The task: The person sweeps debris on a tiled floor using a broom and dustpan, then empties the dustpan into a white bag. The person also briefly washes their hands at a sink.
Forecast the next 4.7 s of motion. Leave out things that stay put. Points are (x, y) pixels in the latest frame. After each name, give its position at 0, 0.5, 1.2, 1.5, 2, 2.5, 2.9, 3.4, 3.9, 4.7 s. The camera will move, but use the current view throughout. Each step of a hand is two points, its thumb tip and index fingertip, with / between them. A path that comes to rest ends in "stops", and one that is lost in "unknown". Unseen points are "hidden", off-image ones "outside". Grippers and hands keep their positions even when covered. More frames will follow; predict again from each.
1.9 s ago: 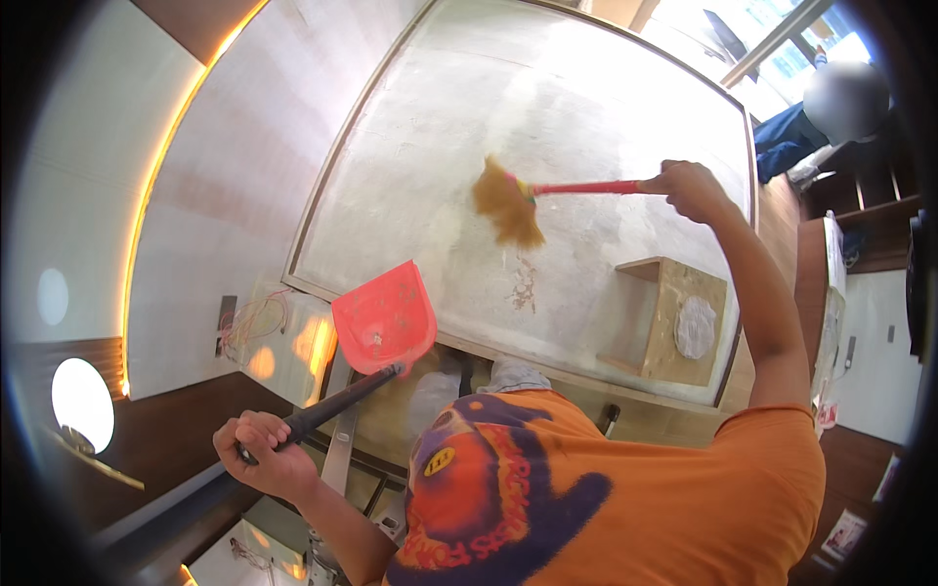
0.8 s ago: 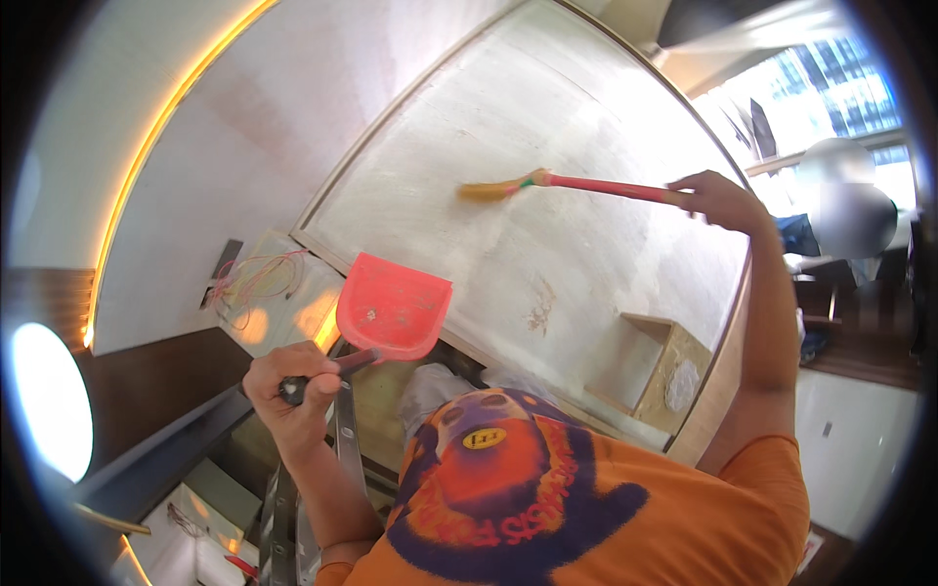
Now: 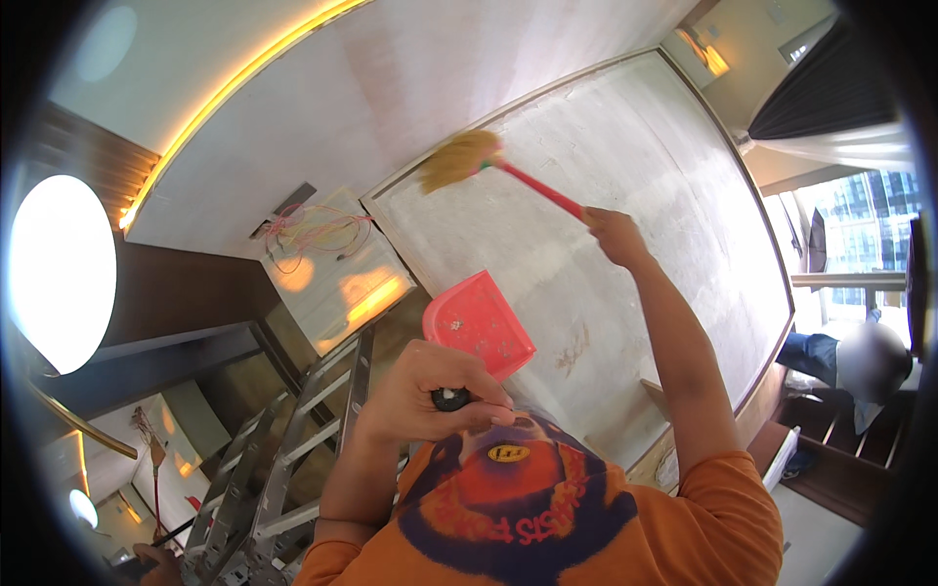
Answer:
straw broom with red handle: (510, 170) (450, 205) (442, 212) (506, 183) (557, 189) (529, 190) (643, 210) (745, 362) (732, 414) (738, 271)
red dustpan with black handle: (476, 330) (461, 305) (485, 316) (490, 316) (494, 308) (477, 266) (471, 229) (488, 210) (488, 210) (496, 199)
left hand: (506, 422)/(499, 403) (522, 402)/(517, 384) (545, 411)/(545, 399) (536, 417)/(536, 405) (513, 403)/(508, 389) (475, 265)/(460, 262) (483, 202)/(480, 208) (475, 171)/(477, 177) (476, 150)/(475, 157) (596, 269)/(563, 277)
right hand: (592, 230)/(587, 209) (584, 267)/(574, 243) (559, 293)/(547, 265) (601, 305)/(598, 272) (648, 257)/(639, 234) (643, 274)/(633, 247) (718, 346)/(716, 328) (733, 431)/(729, 432) (722, 422)/(716, 425) (734, 346)/(722, 344)

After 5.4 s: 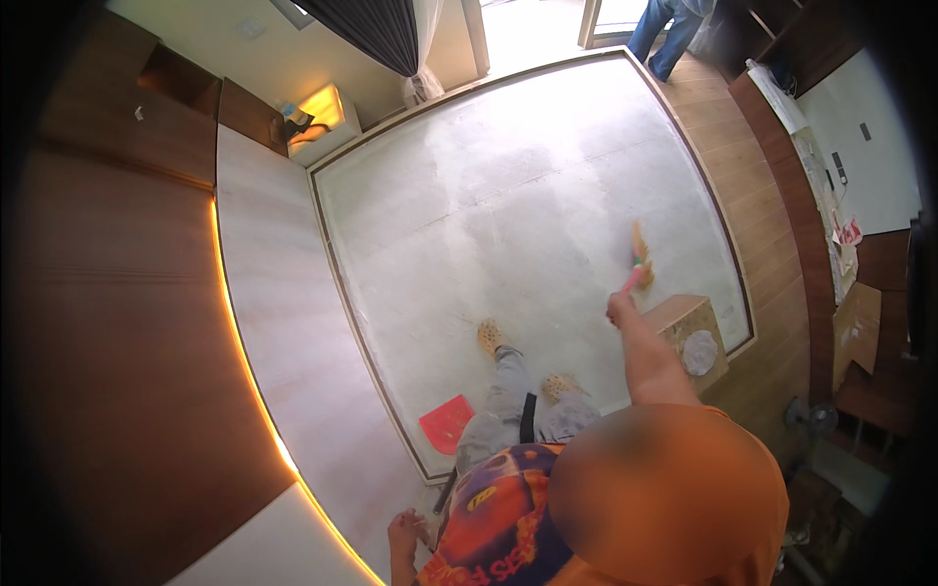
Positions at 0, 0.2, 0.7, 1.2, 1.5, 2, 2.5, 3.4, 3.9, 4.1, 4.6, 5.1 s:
straw broom with red handle: (636, 275) (557, 272) (640, 193) (629, 142) (516, 100) (410, 167) (424, 103) (343, 133) (341, 129) (335, 139) (310, 182) (302, 188)
left hand: (411, 510)/(418, 514) (348, 451)/(355, 450) (345, 346)/(354, 349) (361, 371)/(370, 379) (407, 359)/(409, 361) (445, 363)/(456, 369) (411, 393)/(422, 396) (458, 387)/(468, 387) (428, 342)/(437, 344) (424, 340)/(434, 343) (449, 327)/(458, 328) (479, 302)/(486, 303)
right hand: (613, 298)/(611, 303) (564, 301)/(566, 304) (641, 232)/(639, 240) (603, 144)/(608, 151) (494, 127)/(506, 131) (433, 181)/(440, 184) (416, 134)/(425, 135) (353, 160)/(360, 155) (362, 147)/(367, 142) (361, 143)/(365, 142) (338, 189)/(339, 187) (330, 206)/(329, 200)

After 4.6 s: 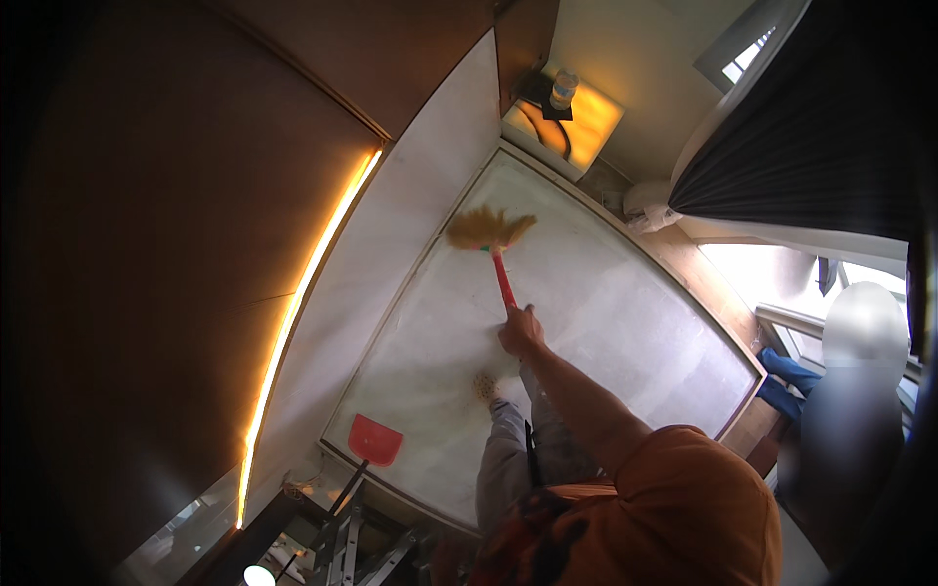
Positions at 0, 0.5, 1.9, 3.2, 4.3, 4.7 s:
straw broom with red handle: (497, 258) (481, 232) (656, 302) (646, 275) stops
plastic water bottle with blue label: (563, 89) (563, 89) (563, 89) (570, 33) outside outside
left hand: (463, 545)/(465, 541) (490, 544)/(492, 539) (583, 134)/(566, 120) (556, 9)/(549, 4) outside (568, 84)/(551, 84)
right hand: (510, 326)/(514, 312) (484, 303)/(489, 287) (649, 357)/(658, 347) (623, 335)/(634, 332) (630, 336)/(636, 332) (638, 332)/(647, 336)

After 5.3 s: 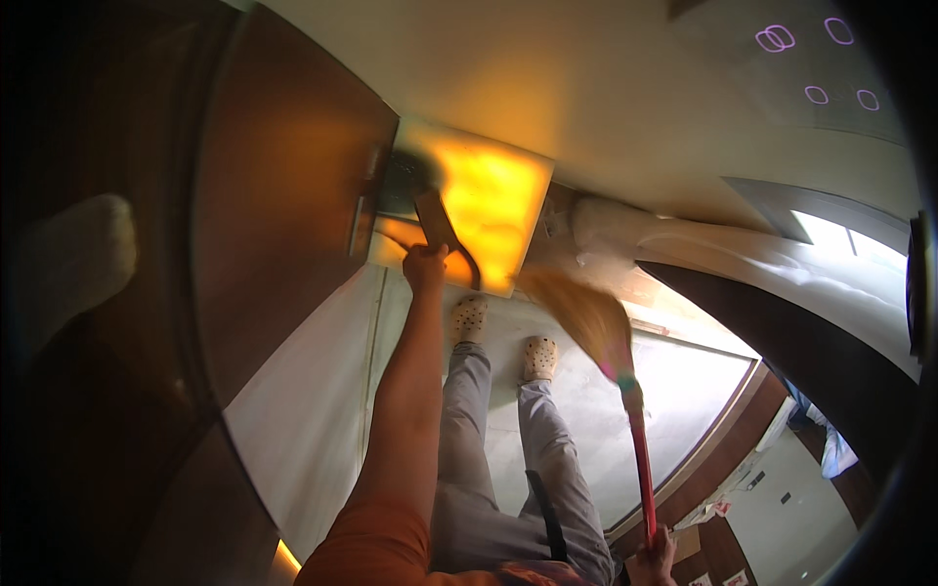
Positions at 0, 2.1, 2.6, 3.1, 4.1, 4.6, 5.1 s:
straw broom with red handle: (633, 403) (479, 453) (545, 526) (584, 470) (572, 469) (469, 393) (451, 473)
flat black rectangular plate: (435, 221) outside (483, 572) (544, 473) hidden hidden hidden
left hand: (445, 249)/(434, 254) outside (481, 576)/(472, 572) (527, 487)/(505, 484) (454, 496)/(445, 485) (585, 576)/(578, 569) (597, 576)/(593, 567)
right hand: (641, 541)/(646, 531) (539, 464)/(526, 458) (602, 541)/(588, 521) (637, 504)/(620, 474) (636, 506)/(622, 483) (512, 466)/(512, 427) (520, 499)/(508, 481)

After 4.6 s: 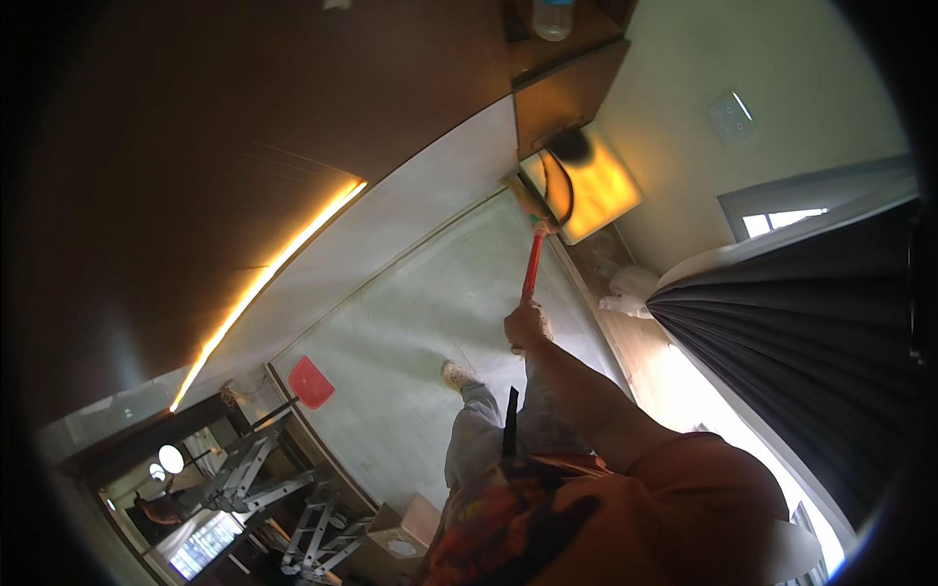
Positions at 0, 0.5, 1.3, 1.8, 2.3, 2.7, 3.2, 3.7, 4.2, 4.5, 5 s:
straw broom with red handle: (538, 240) (461, 300) (379, 369) (476, 265) (353, 334) (301, 374) (310, 384) (334, 379) (389, 354) (343, 389) (327, 400)
left hand: (471, 486)/(461, 486) (471, 507)/(467, 504) (438, 528)/(441, 523) (398, 516)/(398, 514) (360, 522)/(362, 520) (282, 462)/(278, 460) (255, 426)/(244, 429) (261, 423)/(259, 421) (256, 413)/(255, 410) (262, 411)/(259, 407) (271, 417)/(268, 409)
right hand: (514, 317)/(535, 290) (483, 365)/(486, 345) (424, 414)/(417, 400) (465, 310)/(471, 307) (352, 377)/(364, 372) (339, 437)/(337, 414) (342, 430)/(338, 412) (365, 437)/(362, 415) (392, 387)/(398, 381) (347, 433)/(352, 426) (353, 463)/(359, 445)

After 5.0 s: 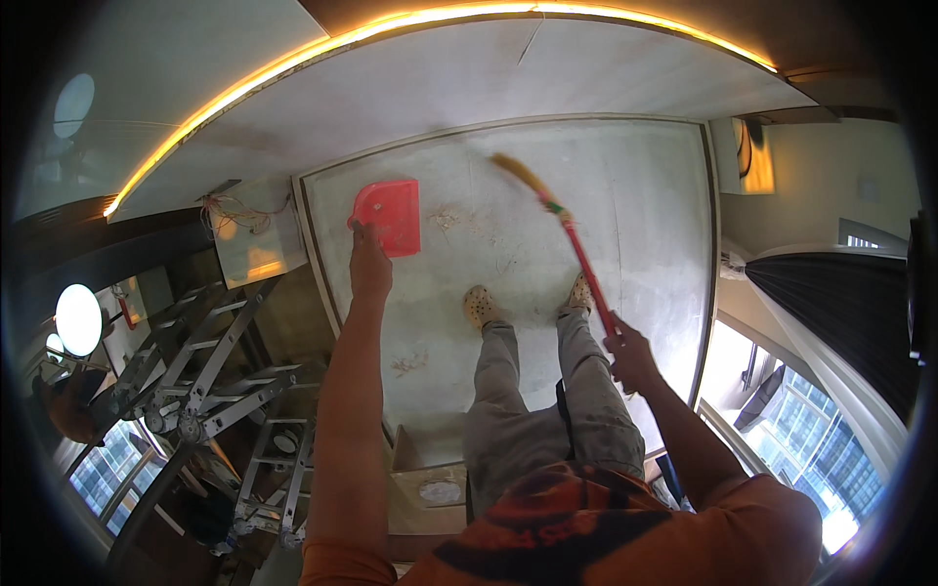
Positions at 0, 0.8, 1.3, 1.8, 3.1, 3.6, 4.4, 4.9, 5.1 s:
straw broom with red handle: (569, 227) (436, 267) (555, 263) (395, 274) (412, 252) (418, 263) (488, 273) (539, 359) (544, 408)
red dustpan with black handle: (388, 218) (389, 213) (386, 219) (382, 222) (470, 336) (504, 356) (515, 372) (510, 364) (511, 364)
left hand: (375, 242)/(373, 224) (383, 234)/(383, 221) (355, 244)/(355, 223) (339, 251)/(336, 234) (475, 428)/(472, 429) (533, 452)/(529, 452) (545, 459)/(542, 459) (537, 447)/(532, 449) (540, 447)/(534, 448)
right hand: (607, 337)/(610, 310) (434, 333)/(436, 329) (560, 347)/(562, 333) (446, 352)/(442, 341) (518, 234)/(493, 221) (484, 276)/(479, 269) (571, 269)/(553, 255) (599, 365)/(586, 355) (614, 394)/(596, 377)

